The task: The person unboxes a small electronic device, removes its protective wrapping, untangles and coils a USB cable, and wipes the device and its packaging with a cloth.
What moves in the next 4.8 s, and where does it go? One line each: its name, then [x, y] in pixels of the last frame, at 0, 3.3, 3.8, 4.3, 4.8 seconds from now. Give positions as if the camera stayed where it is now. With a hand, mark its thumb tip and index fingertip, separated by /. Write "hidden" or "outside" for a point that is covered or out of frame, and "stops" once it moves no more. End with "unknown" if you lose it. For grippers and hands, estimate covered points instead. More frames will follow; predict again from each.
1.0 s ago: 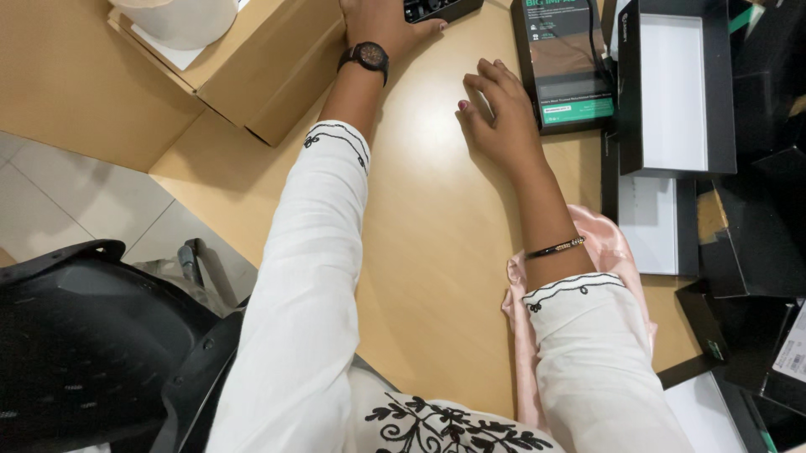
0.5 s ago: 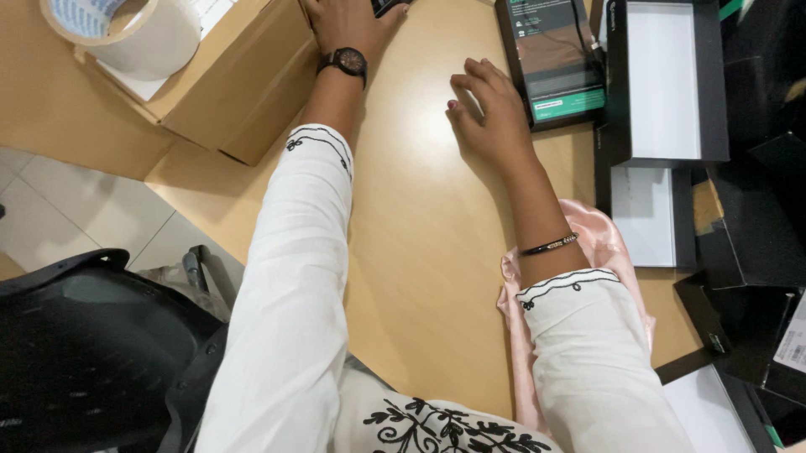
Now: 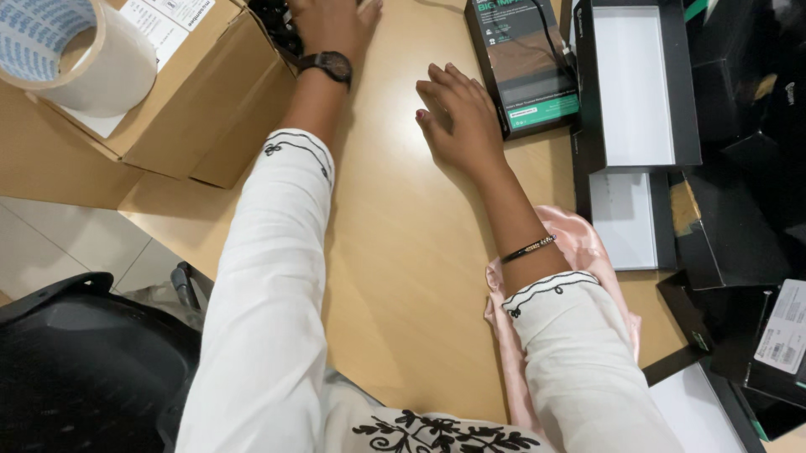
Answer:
black USB cable: [550, 34] [441, 71] [417, 145] [401, 172] [383, 166]
black tray of small parts: [276, 23] [310, 35] stops
left hand: outside/[360, 10] [386, 84]/[378, 79] [353, 58]/[357, 64] [347, 59]/[355, 60] [329, 64]/[336, 73]

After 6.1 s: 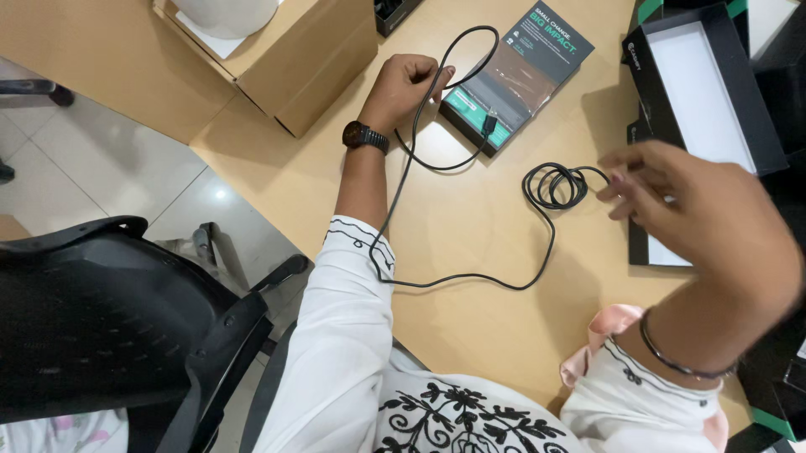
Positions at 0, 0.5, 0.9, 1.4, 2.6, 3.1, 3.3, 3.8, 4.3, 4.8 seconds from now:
black USB cable: [466, 274] [477, 255] [523, 189] [430, 162] [424, 184] [437, 181] [436, 185] [438, 190] stops
left hand: [452, 66]/[429, 95] [411, 23]/[409, 4] [530, 87]/[533, 77] [370, 27]/[394, 47] [340, 22]/[365, 31] [400, 39]/[426, 70] [469, 61]/[496, 86] [484, 82]/[497, 90] [486, 73]/[487, 94] [501, 83]/[501, 102]
right hand: [616, 192]/[612, 171] [584, 140]/[575, 129] [566, 95]/[573, 71] [594, 90]/[618, 65] [605, 85]/[593, 104] [600, 84]/[590, 99] [572, 89]/[562, 105] [531, 111]/[533, 133] [530, 107]/[536, 76] [511, 109]/[523, 100]

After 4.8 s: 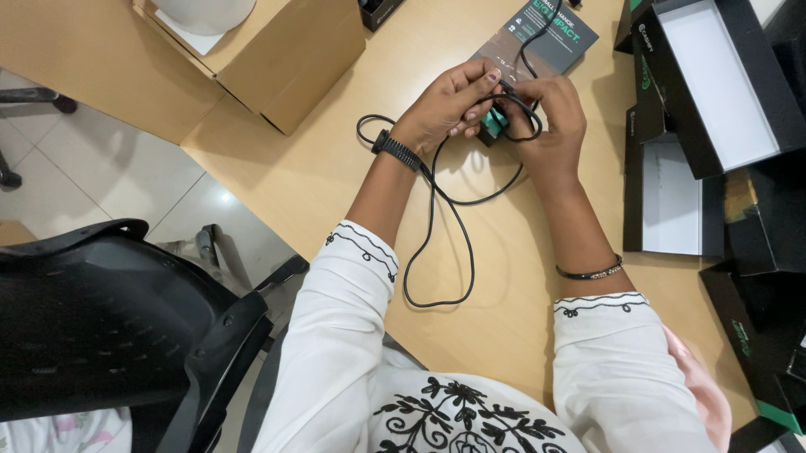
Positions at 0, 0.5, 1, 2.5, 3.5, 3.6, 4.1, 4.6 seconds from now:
black USB cable: [437, 186] [437, 185] [435, 206] [429, 214] [474, 274] [477, 272] [484, 273] [496, 234]
left hand: [495, 74]/[495, 94] [499, 72]/[498, 95] [496, 110]/[481, 137] outside [526, 405]/[563, 342] [513, 400]/[552, 333] [486, 223]/[444, 129] [395, 105]/[407, 141]
right hand: [506, 100]/[518, 91] [536, 93]/[544, 90] [590, 70]/[591, 79] [610, 64]/[602, 73] [623, 64]/[623, 28] [647, 61]/[648, 24] [643, 246]/[613, 246] [641, 73]/[661, 17]

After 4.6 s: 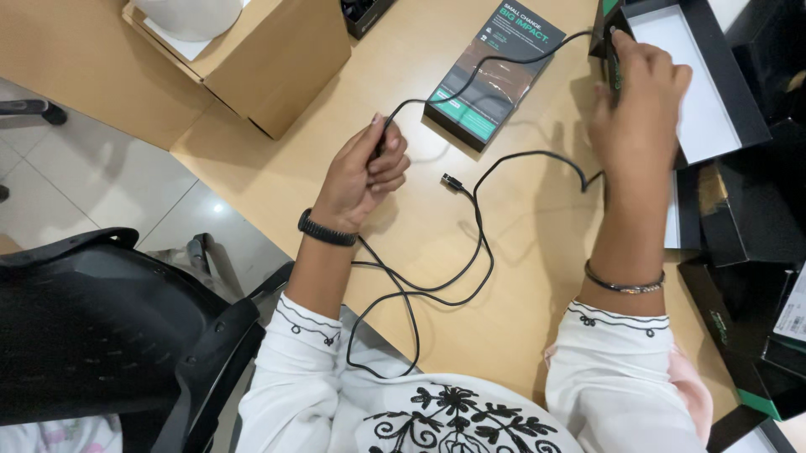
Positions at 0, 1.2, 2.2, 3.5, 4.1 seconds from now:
black USB cable: [480, 237] [488, 227] [492, 251] [489, 246] [474, 226]
left hand: [377, 116]/[390, 150] [429, 91]/[450, 73] [450, 111]/[434, 149] [461, 132]/[439, 173] [364, 40]/[377, 91]
right hand: [607, 80]/[620, 28] [455, 128]/[456, 117] [469, 122]/[474, 119] [448, 157]/[473, 145] [461, 155]/[454, 151]

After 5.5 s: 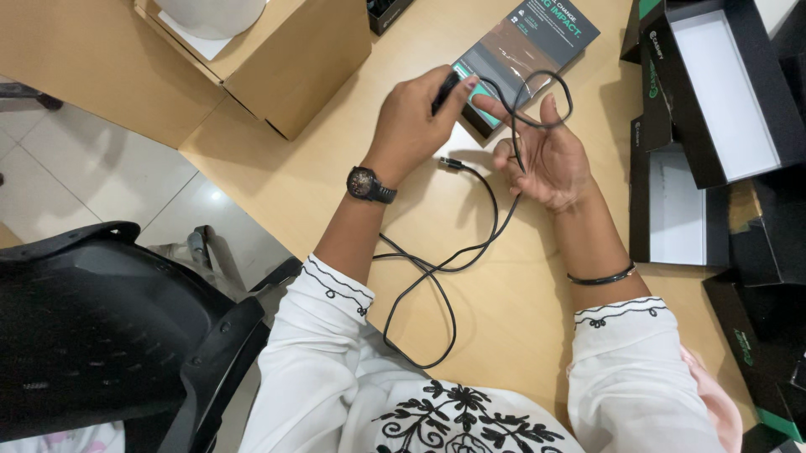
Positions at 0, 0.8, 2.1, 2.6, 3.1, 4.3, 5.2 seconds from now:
black USB cable: [491, 235] [480, 232] [504, 248] [506, 243] [489, 229] [511, 193] [486, 126]
left hand: [475, 85]/[459, 99] [477, 154]/[442, 170] [497, 125]/[483, 172] [495, 115]/[481, 154] [456, 67]/[465, 62] [521, 187]/[481, 205] [493, 92]/[469, 98]
right hand: [555, 98]/[483, 106] [563, 87]/[543, 115] [542, 99]/[543, 122] [527, 104]/[520, 132] [457, 154]/[474, 149] [524, 112]/[527, 105] [496, 131]/[502, 121]

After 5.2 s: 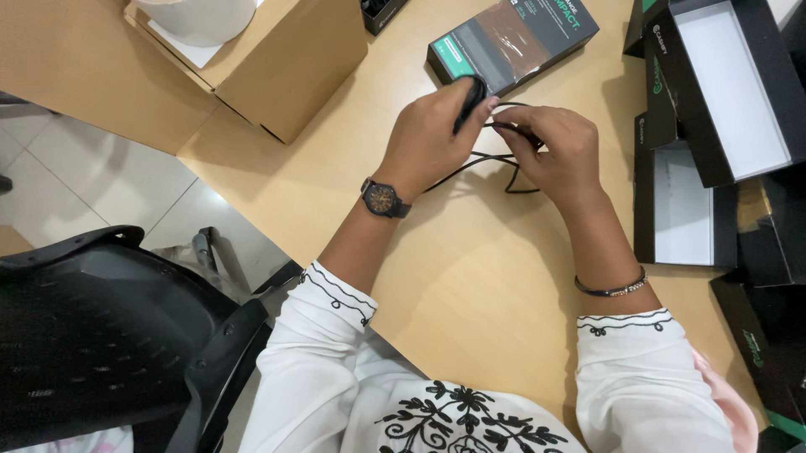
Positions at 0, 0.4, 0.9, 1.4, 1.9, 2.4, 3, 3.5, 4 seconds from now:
black USB cable: [485, 126] [491, 127] [451, 88] [256, 179] [297, 210] [274, 213] [461, 235] [405, 172] [465, 202]
left hand: [491, 92]/[468, 98] [508, 138]/[485, 131] [432, 66]/[438, 87] [15, 193]/[96, 234] outside [189, 212]/[232, 221] [437, 206]/[427, 240] [408, 163]/[420, 147] [479, 214]/[472, 208]
right hand: [496, 131]/[502, 121] [513, 133]/[517, 126] [550, 101]/[539, 103] [554, 88]/[558, 123] [555, 92]/[565, 118] [569, 110]/[586, 89] [496, 154]/[490, 178] [438, 255]/[445, 242] [525, 203]/[524, 177]

